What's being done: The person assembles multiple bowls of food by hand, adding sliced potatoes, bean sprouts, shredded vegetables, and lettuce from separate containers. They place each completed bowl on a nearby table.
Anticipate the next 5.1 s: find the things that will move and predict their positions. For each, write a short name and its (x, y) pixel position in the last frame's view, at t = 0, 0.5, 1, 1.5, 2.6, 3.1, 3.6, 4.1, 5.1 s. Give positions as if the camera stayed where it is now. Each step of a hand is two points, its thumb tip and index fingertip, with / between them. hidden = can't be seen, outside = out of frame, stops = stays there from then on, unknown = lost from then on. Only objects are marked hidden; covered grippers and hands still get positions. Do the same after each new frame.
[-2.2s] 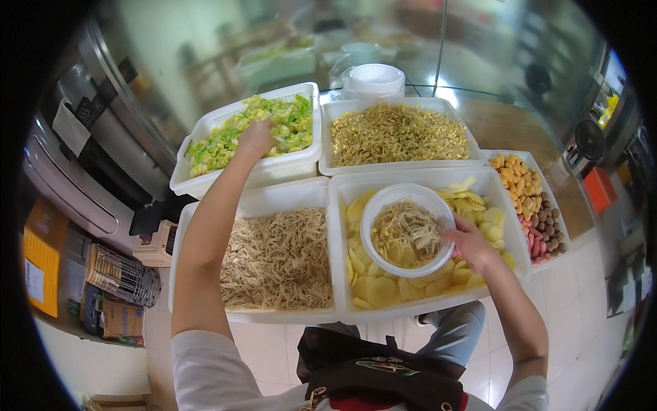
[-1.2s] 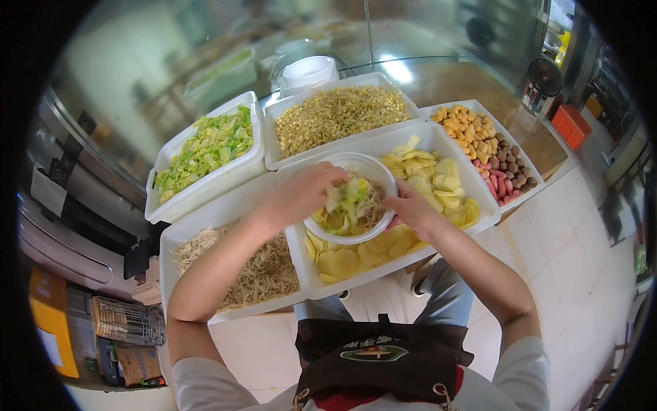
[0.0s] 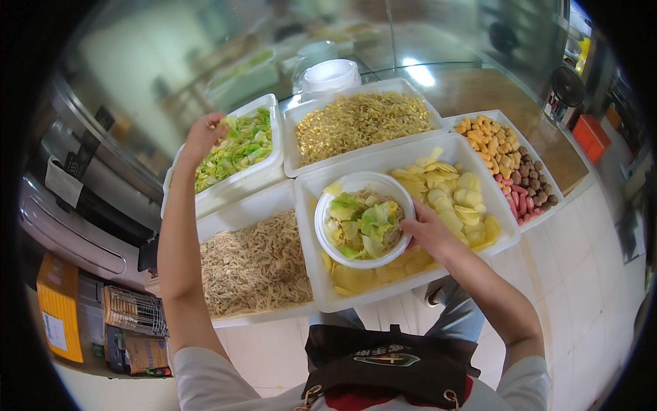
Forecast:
white plastic bowl: (364, 220) (377, 207) (473, 196) (542, 208) (592, 221) (597, 208) (581, 174) (553, 158) (553, 158)
white plastic bowl: hidden hidden hidden hidden hidden hidden hidden (375, 55) (338, 53)
sausage and fried tofu pieces: hidden hidden hidden hidden (554, 185) (558, 159) (590, 169) hidden hidden
left hand: (230, 128)/(231, 123) (369, 207)/(375, 192) (474, 159)/(476, 148) (573, 160)/(571, 157) (550, 186)/(550, 180) (563, 166)/(558, 160) (587, 158)/(586, 154) (405, 64)/(397, 58) (332, 47)/(332, 46)
right hand: (401, 224)/(393, 203) (417, 217)/(406, 199) (522, 215)/(511, 196) (575, 229)/(568, 211) (601, 244)/(597, 236) (606, 229)/(603, 224) (590, 188)/(587, 183) (583, 175)/(578, 178) (571, 168)/(563, 167)

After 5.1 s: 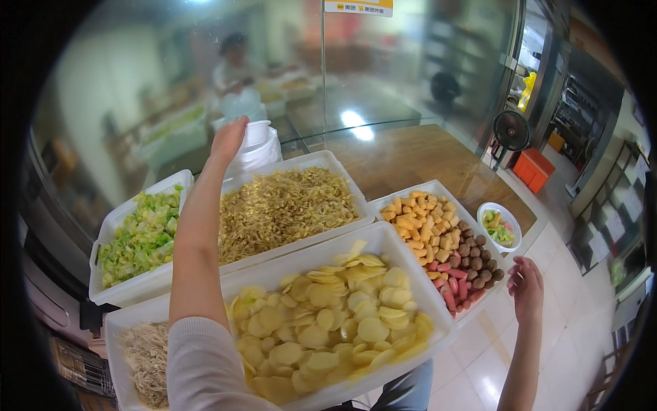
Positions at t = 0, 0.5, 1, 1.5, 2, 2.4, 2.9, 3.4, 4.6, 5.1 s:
white plastic bowl: (249, 133) (380, 276) (413, 344) (371, 330) (319, 307) (318, 346) (436, 318) (459, 332) (396, 304) (390, 316)
handful of bean sprouts: hidden hidden hidden (288, 232) (246, 189) (336, 362) hidden hidden hidden hidden
handful of potato slices: hidden hidden hidden hidden hidden hidden hidden (322, 308) (298, 304) (397, 331)
left hand: (242, 126)/(243, 123) (380, 320)/(396, 313) (296, 223)/(294, 202) (292, 243)/(296, 222) (251, 202)/(263, 186) (328, 349)/(348, 326) (310, 344)/(316, 312) (327, 325)/(327, 288) (304, 305)/(301, 285) (392, 327)/(404, 299)
right hand: (526, 262)/(515, 261) (435, 258)/(407, 253) (451, 341)/(444, 311) (409, 332)/(403, 306) (357, 305)/(352, 286) (371, 329)/(356, 312) (495, 317)/(473, 301) (512, 334)/(491, 318) (448, 307)/(435, 286) (447, 309)/(432, 289)

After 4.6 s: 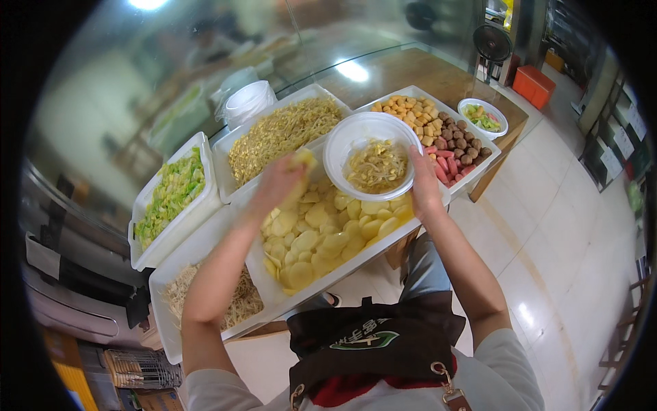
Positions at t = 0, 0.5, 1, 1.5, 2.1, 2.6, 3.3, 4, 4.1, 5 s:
white plastic bowl: (373, 156) (369, 165) (367, 168) (371, 169) (349, 184) (350, 187) (292, 195) (289, 205) (288, 206) (296, 207)
handful of potato slices: (299, 170) (370, 165) (370, 165) (370, 165) hidden hidden hidden hidden hidden hidden
handful of chopped lettuce: hidden hidden hidden hidden hidden (179, 190) (286, 196) hidden hidden hidden
left hand: (302, 166)/(300, 157) (364, 161)/(368, 138) (356, 178)/(362, 153) (362, 153)/(369, 139) (164, 183)/(156, 178) (184, 194)/(180, 185) (290, 177)/(291, 168) (186, 162)/(187, 159) (187, 182)/(187, 175) (285, 184)/(292, 174)
right hand: (411, 148)/(403, 142) (409, 148)/(401, 145) (404, 150)/(401, 146) (413, 150)/(404, 147) (391, 163)/(382, 159) (387, 167)/(379, 165) (324, 169)/(319, 168) (320, 174)/(315, 175) (320, 175)/(315, 176) (329, 172)/(323, 172)

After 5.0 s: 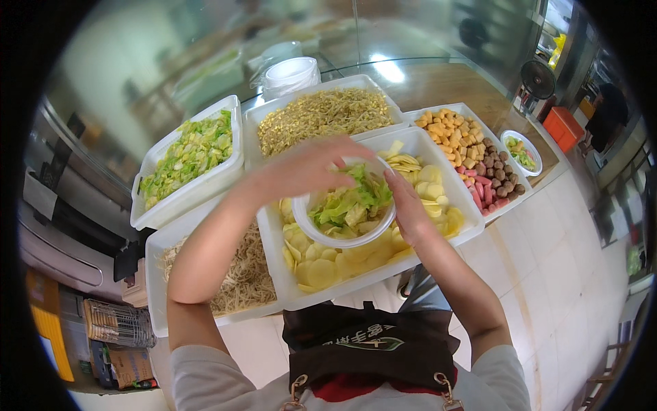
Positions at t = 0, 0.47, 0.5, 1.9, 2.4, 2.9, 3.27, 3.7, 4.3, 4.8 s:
white plastic bowl: (344, 199) (365, 178) (366, 180) (353, 198) (346, 204) (340, 209) (340, 212) (422, 174) (563, 219) (560, 229)
handful of pale shredded mushrooms: hidden hidden hidden (231, 239) (204, 242) (184, 178) hidden hidden hidden hidden
left hand: (351, 175)/(361, 165) (293, 217)/(294, 213) (291, 209)/(293, 206) (232, 253)/(236, 238) (198, 234)/(200, 223) (186, 167)/(196, 148) (319, 181)/(320, 172) (419, 106)/(413, 102) (489, 142)/(491, 139) (497, 146)/(499, 137)
right hand: (391, 171)/(379, 168) (414, 169)/(403, 165) (414, 170)/(404, 165) (397, 181)/(385, 175) (389, 185)/(382, 179) (386, 184)/(371, 180) (385, 183)/(366, 180) (488, 159)/(464, 156) (588, 229)/(578, 225) (584, 239)/(574, 235)

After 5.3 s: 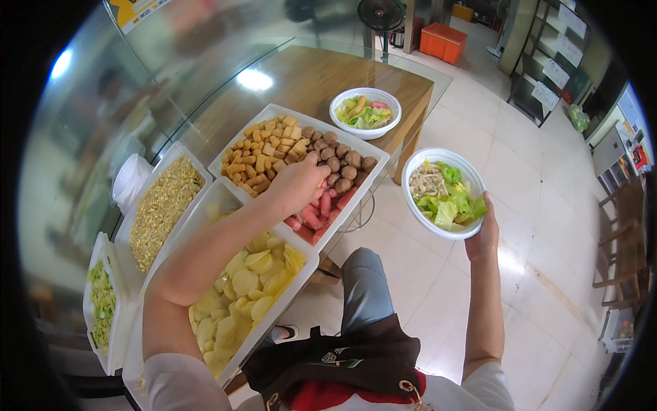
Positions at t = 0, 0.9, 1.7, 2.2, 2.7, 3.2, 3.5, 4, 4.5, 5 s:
white plastic bowl: (364, 113) (364, 113) (370, 107) (378, 63) stops
white plastic bowl: (445, 193) (367, 100) (428, 79) (429, 69) (426, 79) stops
white plastic bowl: hidden hidden hidden hidden hidden (122, 186) (115, 196) (87, 189) (195, 209) (195, 246)
sausage and fried tofu pieces: (322, 183) (369, 75) hidden hidden hidden hidden hidden hidden hidden hidden
handful of bean sprouts: hidden hidden hidden hidden hidden hidden hidden hidden (144, 216) (131, 246)
left hand: (319, 188)/(319, 182) (378, 81)/(371, 81) (350, 99)/(348, 100) (366, 60)/(369, 59) (355, 55)/(349, 52) (124, 191)/(123, 193) (121, 201)/(121, 197) (83, 191)/(84, 182) (144, 216)/(146, 204) (133, 252)/(132, 241)
right hand: (488, 191)/(473, 188) (399, 88)/(400, 93) (444, 80)/(444, 80) (444, 71)/(445, 76) (438, 83)/(436, 86) (474, 200)/(469, 197) (435, 199)/(431, 195) (186, 205)/(192, 196) (206, 207)/(216, 198) (206, 242)/(213, 226)

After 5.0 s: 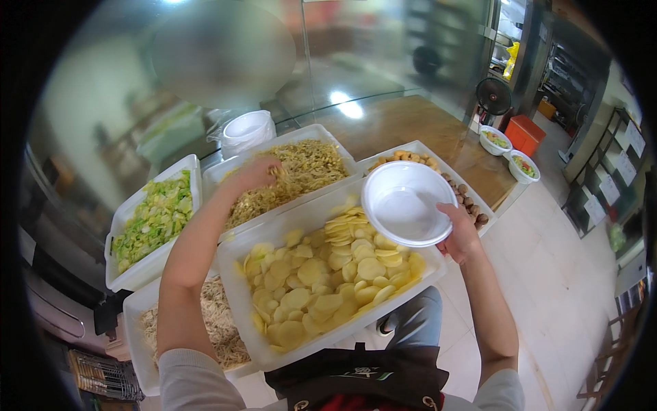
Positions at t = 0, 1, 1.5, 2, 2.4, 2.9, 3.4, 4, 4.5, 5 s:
white plastic bowl: (409, 203) (400, 248) (389, 256) (350, 274) (338, 284) (383, 257) (385, 260) (376, 263) (369, 265) (355, 269)
handful of potato slices: hidden hidden (290, 302) (295, 255) (346, 274) hidden hidden hidden hidden hidden
few potato slices: hidden hidden hidden hidden hidden hidden (290, 252) (306, 265) (310, 242) (350, 290)
left hand: (274, 179)/(279, 169) (287, 292)/(277, 265) (294, 310)/(300, 290) (315, 263)/(319, 247) (328, 296)/(344, 272) (296, 282)/(301, 268) (287, 255)/(289, 253) (303, 269)/(310, 263) (311, 253)/(319, 242) (342, 294)/(349, 278)
right hand: (440, 204)/(430, 198) (444, 236)/(432, 230) (436, 245)/(429, 231) (395, 256)/(388, 245) (380, 262)/(368, 250) (430, 244)/(422, 232) (431, 246)/(421, 235) (419, 249)/(417, 236) (412, 250)/(407, 236) (397, 251)/(390, 238)

